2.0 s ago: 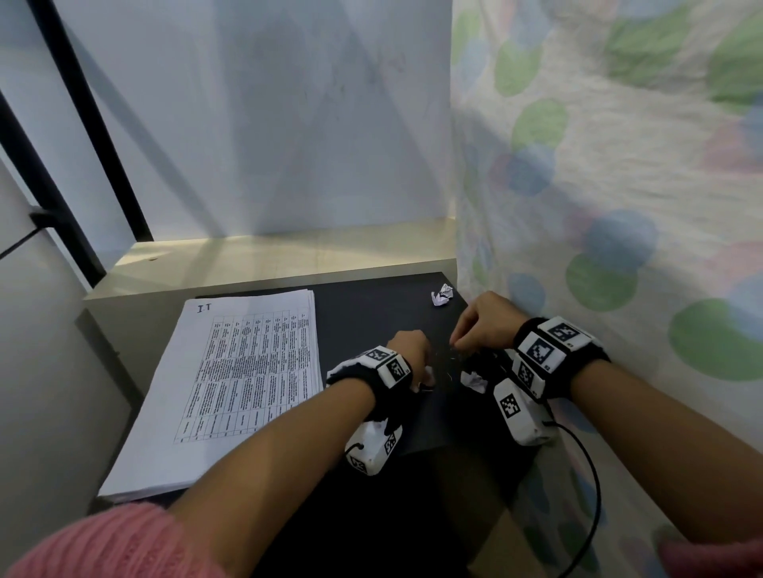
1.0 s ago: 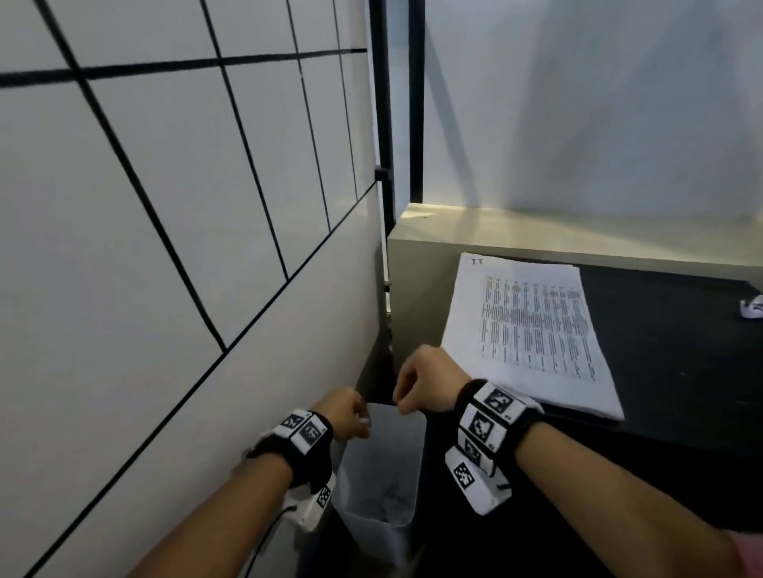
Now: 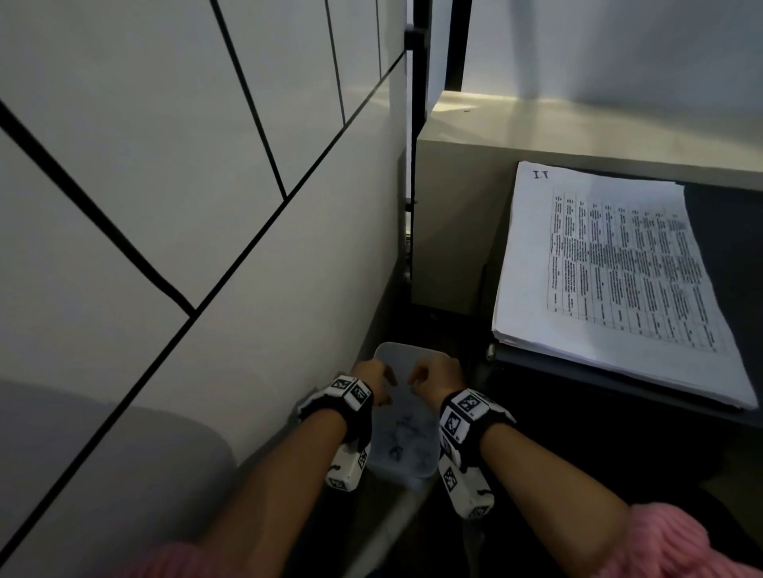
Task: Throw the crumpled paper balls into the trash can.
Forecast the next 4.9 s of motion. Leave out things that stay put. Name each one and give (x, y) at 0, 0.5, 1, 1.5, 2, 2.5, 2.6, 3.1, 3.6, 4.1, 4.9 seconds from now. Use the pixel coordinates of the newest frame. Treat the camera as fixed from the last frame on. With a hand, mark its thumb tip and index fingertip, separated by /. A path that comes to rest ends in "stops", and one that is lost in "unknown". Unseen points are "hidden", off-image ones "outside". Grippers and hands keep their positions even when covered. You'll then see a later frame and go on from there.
left hand: (390, 400)/(389, 383) (399, 337)/(400, 305) (683, 293)/(688, 270) outside outside outside outside outside outside outside outside
right hand: (422, 381)/(412, 381) (419, 400)/(412, 362) outside/(762, 355) outside outside outside outside outside outside outside outside

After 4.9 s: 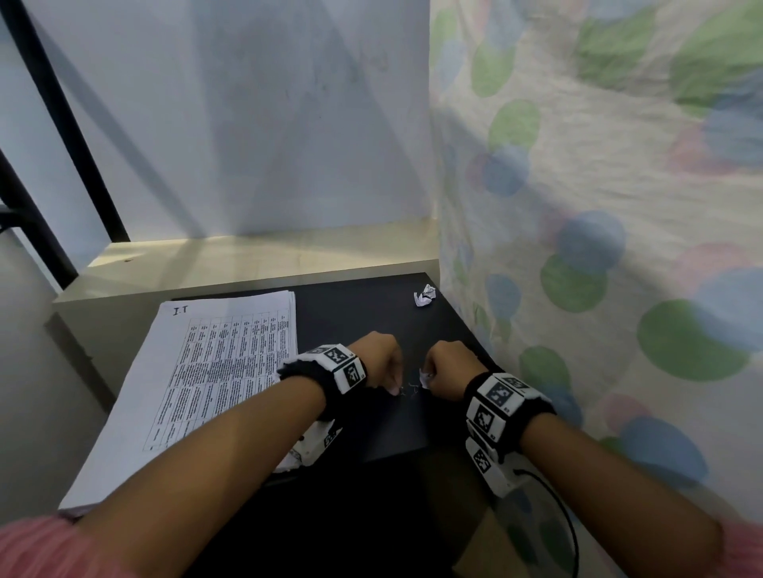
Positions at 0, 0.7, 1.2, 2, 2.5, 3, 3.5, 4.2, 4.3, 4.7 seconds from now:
small crumpled white paper ball: (424, 378) (425, 379) (443, 378) (413, 401) (412, 403) (435, 394) (424, 402) (427, 400) (425, 401) (432, 393)
left hand: (394, 390)/(396, 382) (412, 387)/(414, 377) (414, 379)/(410, 372) (397, 371)/(390, 369) (398, 375)/(396, 368) (403, 378)/(398, 365) (408, 363)/(405, 357) (373, 360)/(377, 364) (390, 365)/(389, 366) (408, 359)/(405, 354)
right hand: (420, 373)/(426, 378) (423, 385)/(424, 381) (438, 371)/(447, 378) (417, 393)/(407, 388) (421, 405)/(410, 398) (435, 391)/(428, 382) (432, 402)/(428, 398) (428, 395)/(430, 396) (430, 393)/(431, 392) (428, 396)/(426, 389)

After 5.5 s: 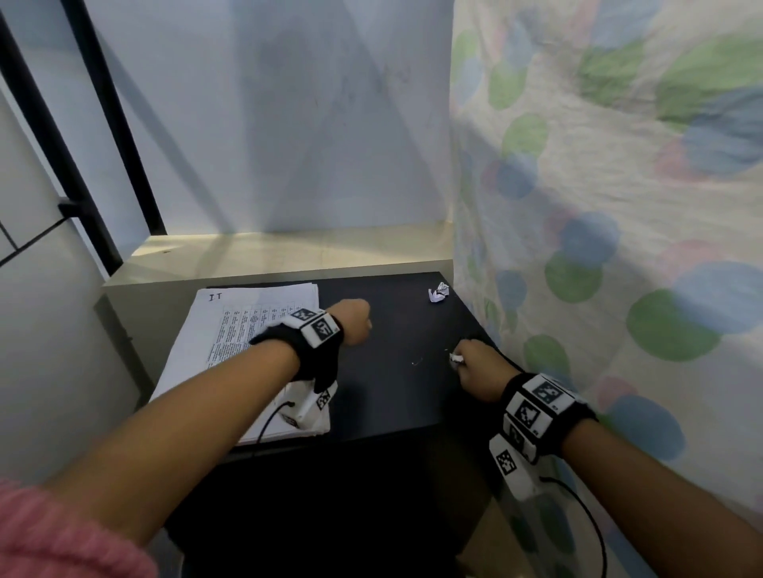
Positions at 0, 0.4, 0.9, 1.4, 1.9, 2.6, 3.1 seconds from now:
small crumpled white paper ball: (457, 359) (415, 356) (413, 363) (429, 354) (438, 354) (430, 353) (438, 354)
left hand: (367, 323)/(359, 329) (309, 333)/(307, 353) (368, 346)/(364, 349) (400, 359)/(392, 350) (401, 350)/(398, 342) (388, 349)/(380, 345) (400, 351)/(398, 347)
right hand: (453, 360)/(458, 361) (416, 357)/(417, 355) (416, 363)/(415, 362) (431, 359)/(430, 362) (439, 357)/(436, 360) (428, 356)/(430, 358) (439, 358)/(438, 358)

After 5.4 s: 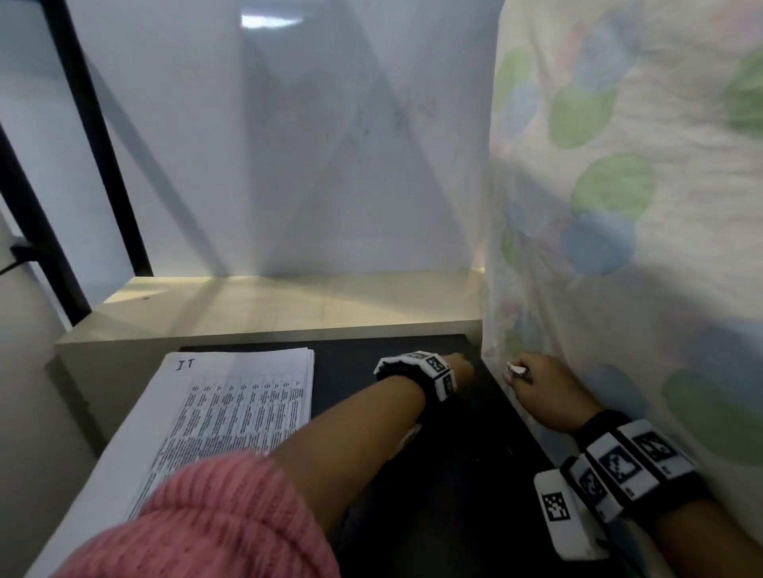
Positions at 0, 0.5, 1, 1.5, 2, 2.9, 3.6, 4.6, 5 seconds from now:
small crumpled white paper ball: (517, 371) (308, 449) outside outside hidden hidden hidden hidden hidden
left hand: (457, 378)/(456, 371) (220, 453)/(229, 450) outside outside outside (270, 484)/(303, 473) (397, 511)/(396, 494) (348, 490)/(343, 505) (106, 537)/(101, 559)
right hand: (504, 371)/(521, 388) (294, 454)/(304, 466) outside outside outside (455, 500)/(439, 470) (480, 499)/(471, 481) (447, 525)/(449, 516) outside

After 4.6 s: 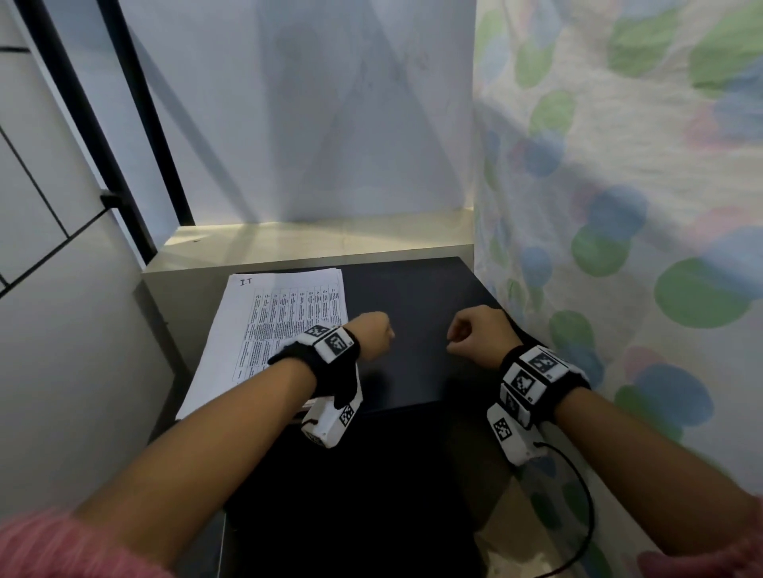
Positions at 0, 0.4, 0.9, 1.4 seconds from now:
left hand: (385, 334)/(382, 347) (248, 348)/(248, 359) (99, 501)/(105, 504) (138, 523)/(135, 522)
right hand: (450, 349)/(451, 344) (317, 368)/(314, 364) (107, 520)/(111, 522) (165, 508)/(171, 507)

